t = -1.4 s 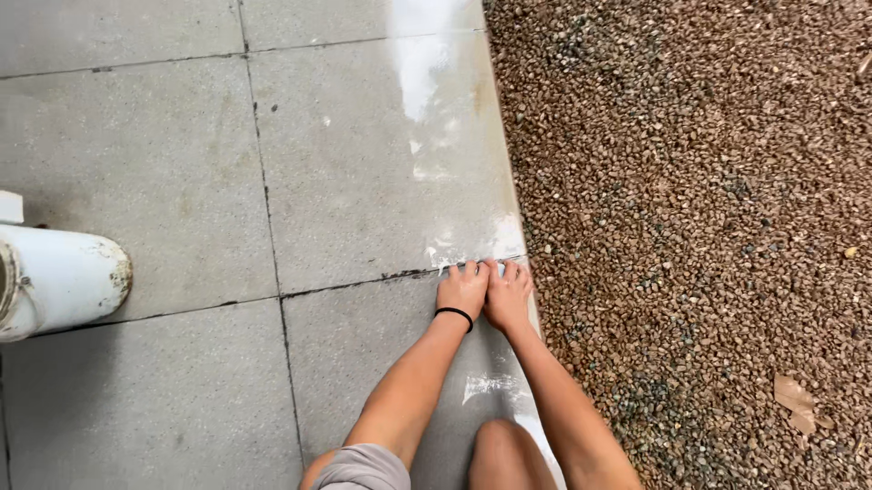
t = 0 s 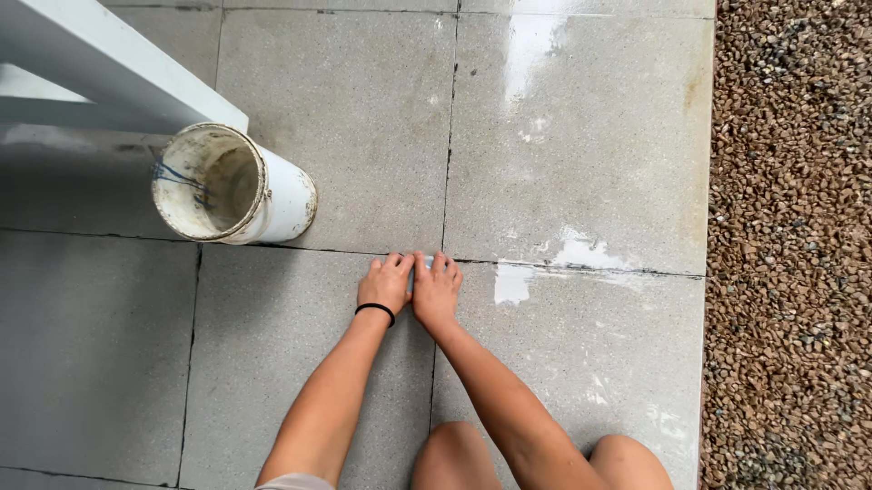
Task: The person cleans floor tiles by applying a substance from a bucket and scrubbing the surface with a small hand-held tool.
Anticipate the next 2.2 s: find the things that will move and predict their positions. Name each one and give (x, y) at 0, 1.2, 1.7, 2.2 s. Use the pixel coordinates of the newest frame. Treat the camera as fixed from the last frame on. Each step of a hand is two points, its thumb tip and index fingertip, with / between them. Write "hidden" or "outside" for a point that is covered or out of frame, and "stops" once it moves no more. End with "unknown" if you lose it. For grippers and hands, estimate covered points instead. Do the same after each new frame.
small light-blue scrub brush: (418, 268) (629, 283) (685, 302) (585, 293)
left hand: (408, 295)/(408, 266) (625, 281)/(623, 282) (676, 295)/(674, 298) (573, 294)/(577, 288)
right hand: (412, 293)/(418, 256) (611, 309)/(623, 277) (667, 318)/(676, 294) (578, 309)/(582, 285)

